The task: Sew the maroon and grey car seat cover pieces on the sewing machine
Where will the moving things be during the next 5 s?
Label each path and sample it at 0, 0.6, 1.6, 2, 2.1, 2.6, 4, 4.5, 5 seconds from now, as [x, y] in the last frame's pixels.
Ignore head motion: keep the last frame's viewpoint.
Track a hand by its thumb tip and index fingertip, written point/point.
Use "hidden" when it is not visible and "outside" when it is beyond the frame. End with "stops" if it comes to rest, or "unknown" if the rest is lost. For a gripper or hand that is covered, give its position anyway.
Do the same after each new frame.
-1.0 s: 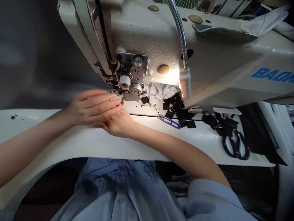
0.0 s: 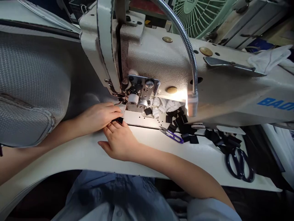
maroon and grey car seat cover: [48, 86] [48, 84] [52, 78] [55, 79] [53, 79] [52, 56] outside outside outside
left hand: [113, 115]/[121, 117] [115, 109]/[120, 113] [116, 107]/[122, 108] [116, 106]/[122, 109] [116, 106]/[121, 109] [120, 101]/[121, 104] outside/[7, 161] unknown
right hand: [97, 143]/[103, 129] [102, 132]/[106, 120] [106, 128]/[107, 114] [118, 123]/[116, 122] [122, 118]/[121, 119] [125, 114]/[124, 112] [115, 116]/[110, 109] [13, 110]/[4, 90] unknown

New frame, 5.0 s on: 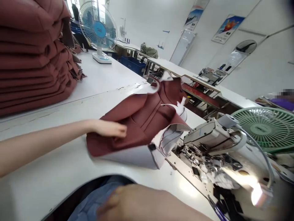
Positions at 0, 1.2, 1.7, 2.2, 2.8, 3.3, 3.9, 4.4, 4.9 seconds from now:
maroon and grey car seat cover: [140, 123] [132, 126] [133, 125] [122, 125] [131, 132] [131, 134] [132, 133] [126, 136] [134, 132]
left hand: [125, 134]/[123, 138] [105, 108]/[107, 106] unknown
right hand: outside [100, 152]/[94, 141] [102, 152]/[98, 142] [140, 186]/[139, 185] [155, 206]/[152, 204] [153, 209]/[152, 204] [156, 204]/[154, 208] [171, 210]/[168, 192] [154, 182]/[151, 168]

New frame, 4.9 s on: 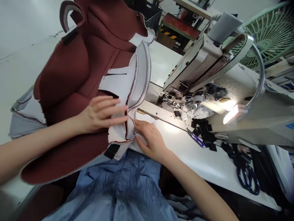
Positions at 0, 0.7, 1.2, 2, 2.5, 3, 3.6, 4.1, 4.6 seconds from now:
maroon and grey car seat cover: [90, 92] [85, 91] [125, 76] [137, 72] [138, 71] [137, 72] [138, 67] [136, 71] [137, 74]
left hand: [116, 117]/[119, 115] [121, 128]/[128, 126] [151, 109]/[152, 108] [159, 105]/[161, 106] [160, 105]/[162, 105] [161, 107]/[162, 107] [159, 104]/[161, 105] [154, 112]/[154, 116] [153, 116]/[159, 114]
right hand: [135, 136]/[130, 125] [134, 137]/[132, 136] [157, 118]/[155, 120] [163, 115]/[160, 118] [164, 114]/[162, 118] [164, 115]/[162, 120] [163, 113]/[161, 114] [160, 113]/[158, 117] [162, 117]/[158, 116]

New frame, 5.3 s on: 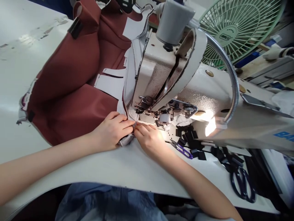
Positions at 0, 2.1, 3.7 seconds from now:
maroon and grey car seat cover: [87, 83] [97, 76] [96, 74]
left hand: [124, 134]/[131, 130] [128, 118]/[134, 120] unknown
right hand: [137, 131]/[136, 131] [141, 126]/[136, 120] [141, 124]/[137, 117]

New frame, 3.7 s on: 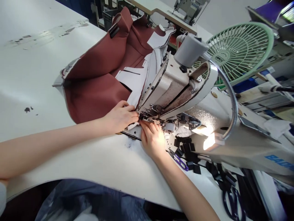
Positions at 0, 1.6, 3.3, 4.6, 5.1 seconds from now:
maroon and grey car seat cover: [110, 77] [44, 103] outside [9, 110] [39, 106]
right hand: [144, 129]/[140, 122] [84, 169]/[83, 166] [117, 138]/[121, 135] unknown

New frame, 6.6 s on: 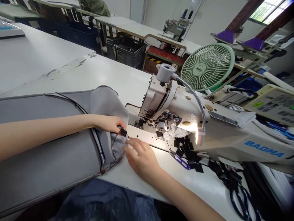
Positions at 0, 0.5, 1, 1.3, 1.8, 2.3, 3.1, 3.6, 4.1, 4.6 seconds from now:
maroon and grey car seat cover: [62, 144] [79, 128] [93, 118] [94, 117] [94, 123] [89, 123] [92, 118] stops
small grey fabric tab: hidden hidden hidden hidden hidden [152, 139] [141, 134] [139, 137] stops
left hand: [123, 134]/[120, 136] [130, 119]/[131, 123] [137, 116]/[137, 118] [136, 119]/[136, 120] [128, 133]/[129, 137] [131, 135]/[135, 133] [135, 132]/[134, 133] [130, 125]/[135, 124] [131, 134]/[137, 133] [131, 135]/[136, 135]
right hand: [128, 152]/[122, 149] [129, 145]/[128, 138] [138, 137]/[136, 131] [139, 135]/[137, 132] [151, 136]/[150, 132] [156, 141]/[150, 140] [141, 137]/[142, 139] [142, 137]/[139, 132] [139, 136]/[140, 130] [139, 136]/[140, 131]

